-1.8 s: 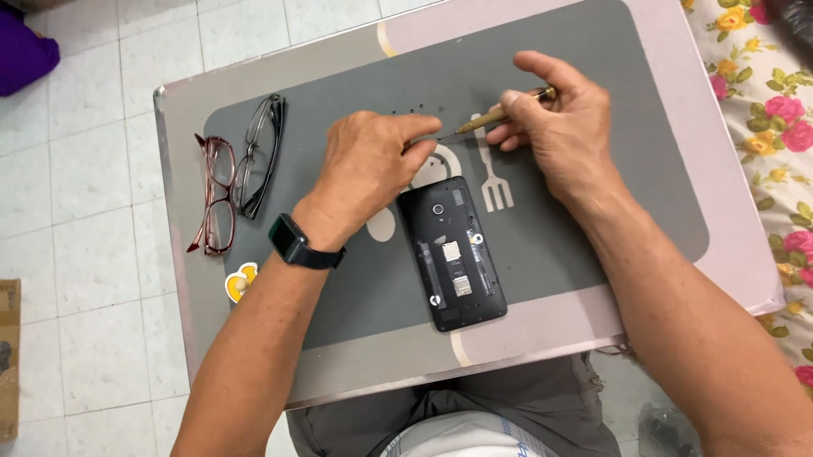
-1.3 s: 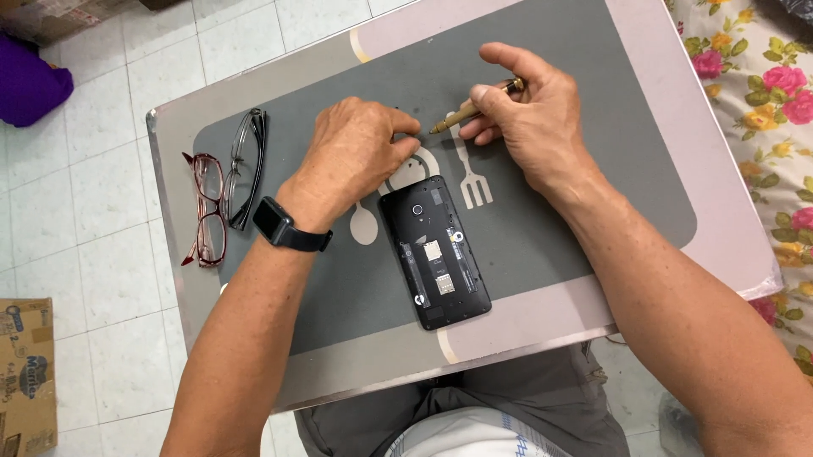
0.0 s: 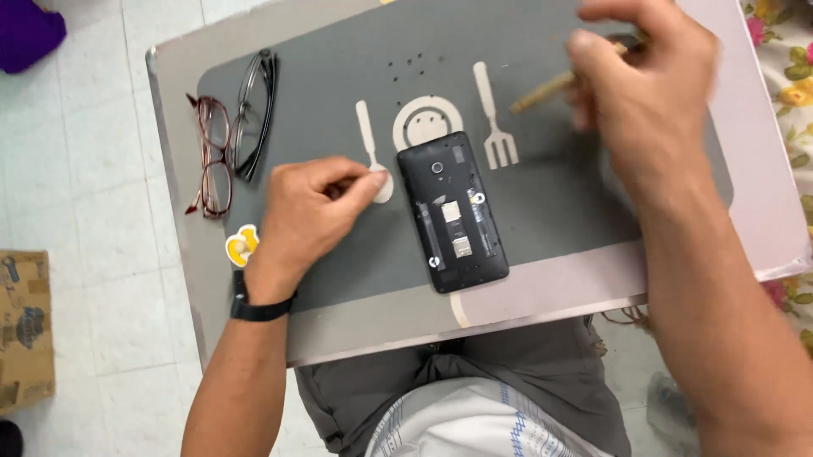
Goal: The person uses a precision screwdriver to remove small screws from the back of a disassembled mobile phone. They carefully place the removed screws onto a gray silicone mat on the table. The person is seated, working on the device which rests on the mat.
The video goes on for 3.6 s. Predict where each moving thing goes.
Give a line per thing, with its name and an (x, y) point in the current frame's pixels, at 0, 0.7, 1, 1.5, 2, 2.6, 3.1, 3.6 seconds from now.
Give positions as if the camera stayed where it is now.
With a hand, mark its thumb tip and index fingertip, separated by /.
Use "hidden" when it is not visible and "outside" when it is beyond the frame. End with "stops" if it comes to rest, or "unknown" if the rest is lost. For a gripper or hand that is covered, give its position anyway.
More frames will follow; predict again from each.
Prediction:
gold precision screwdriver: (565, 80) (543, 187) (541, 184) (512, 178) (480, 172) (468, 198) stops
left hand: (381, 175)/(371, 192) (423, 205)/(380, 221) (420, 204)/(379, 220) (430, 222)/(422, 190) (437, 229)/(428, 204) stops
right hand: (575, 50)/(573, 21) (547, 147)/(555, 133) (538, 152)/(547, 135) (484, 172)/(455, 162) (484, 162)/(465, 170) (481, 173)/(446, 179) (498, 186)/(441, 165) (481, 173)/(448, 160)

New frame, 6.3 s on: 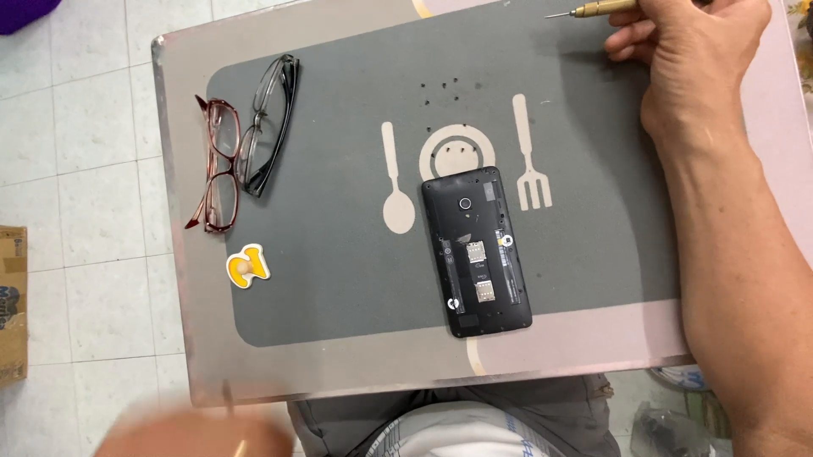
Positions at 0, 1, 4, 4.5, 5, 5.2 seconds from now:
gold precision screwdriver: (612, 5) hidden hidden (497, 316) (487, 313) (473, 320)
left hand: (397, 454)/(384, 434) (544, 334)/(517, 355) (440, 279)/(381, 265) (459, 258)/(398, 251) (462, 259)/(401, 249) (461, 257)/(404, 246)
right hand: outside/(649, 2) (642, 36)/(636, 30) unknown

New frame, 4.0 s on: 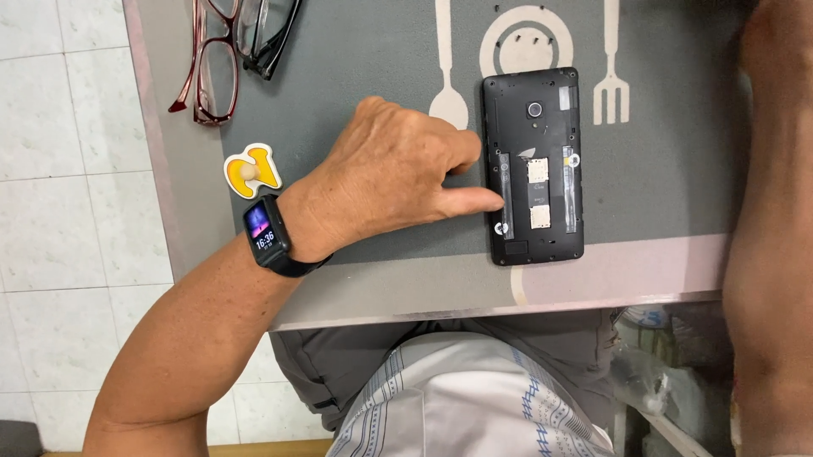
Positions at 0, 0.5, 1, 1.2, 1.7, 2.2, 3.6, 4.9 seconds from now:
gold precision screwdriver: hidden (593, 232) (578, 230) (567, 236) (569, 232) (563, 235) (704, 64) outside
left hand: (495, 197)/(431, 175) (520, 174)/(445, 162) (523, 175)/(448, 161) (521, 173)/(451, 157) (521, 173)/(452, 156) (519, 173)/(455, 153) (511, 176)/(434, 168) (503, 183)/(430, 173)

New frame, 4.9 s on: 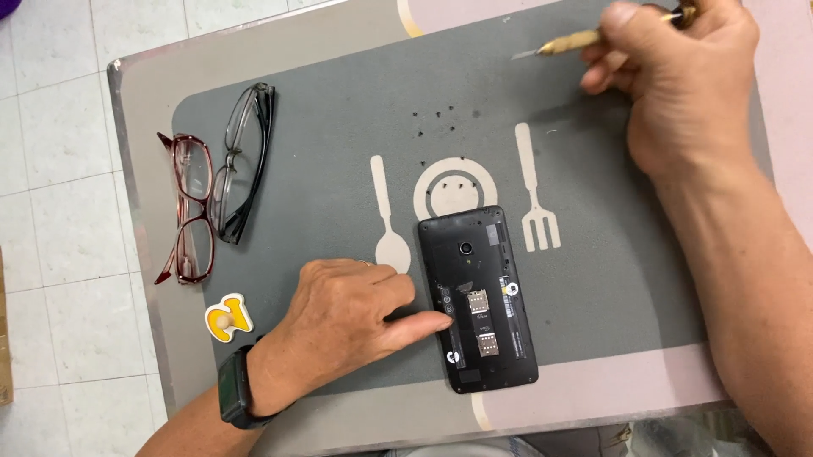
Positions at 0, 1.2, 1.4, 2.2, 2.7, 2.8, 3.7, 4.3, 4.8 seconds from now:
gold precision screwdriver: (600, 36) (596, 39) (589, 41) (579, 60) (582, 57) (585, 59) (591, 55) (538, 51) hidden
left hand: (448, 314)/(372, 318) (427, 280)/(377, 302) (426, 278)/(377, 299) (423, 276)/(378, 300) (418, 273)/(374, 296) (409, 261)/(375, 283) (355, 135)/(338, 165) (368, 139)/(344, 163) unknown
right hand: (606, 15)/(626, 25) (602, 21)/(629, 31) (598, 24)/(624, 31) (585, 37)/(608, 36) (576, 53)/(600, 28) (575, 53)/outside (589, 45)/(613, 6) (558, 47)/(567, 16) unknown

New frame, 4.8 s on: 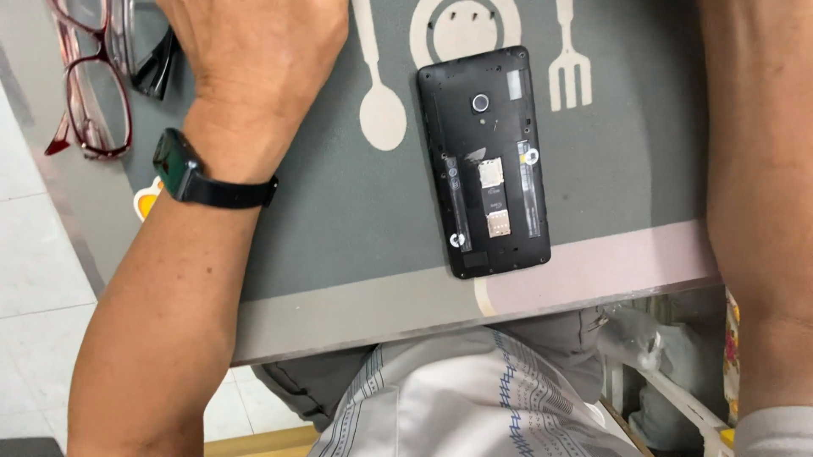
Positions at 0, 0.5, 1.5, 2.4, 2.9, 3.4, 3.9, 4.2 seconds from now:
gold precision screwdriver: hidden hidden outside outside (643, 24) (635, 30) (623, 29) (623, 28)
tiny black screw: outside outside outside outside (515, 72) (510, 75) (501, 73) (502, 74)

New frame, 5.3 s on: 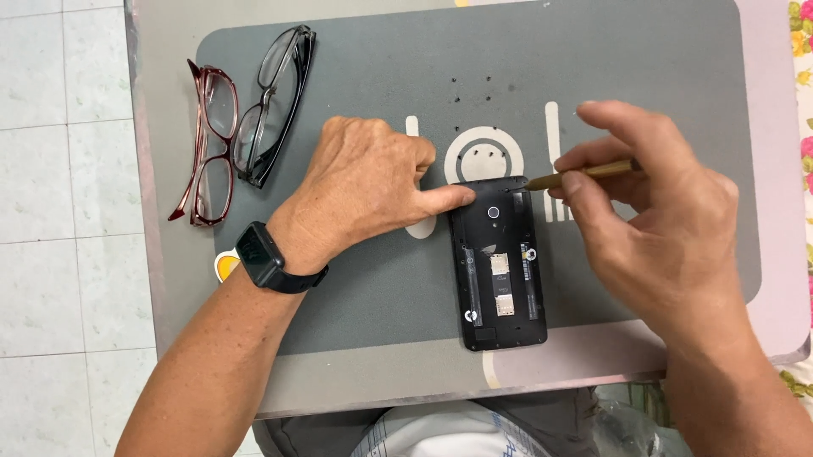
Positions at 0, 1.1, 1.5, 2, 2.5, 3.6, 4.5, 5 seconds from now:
gold precision screwdriver: (582, 175) (525, 180) (524, 181) (523, 182) (537, 173) stops
left hand: (471, 190)/(390, 191) (481, 191)/(399, 194) (481, 190)/(402, 193) (481, 190)/(403, 193) (480, 191)/(410, 186) (483, 194)/(406, 188) (481, 192)/(405, 184) (484, 193)/(397, 190)
right hand: (575, 175)/(584, 115) (541, 164)/(505, 145) (529, 169)/(507, 150) (531, 159)/(530, 151) (556, 152)/(521, 140) (545, 169)/(518, 126) (537, 164)/(519, 127) (541, 155)/(510, 135)

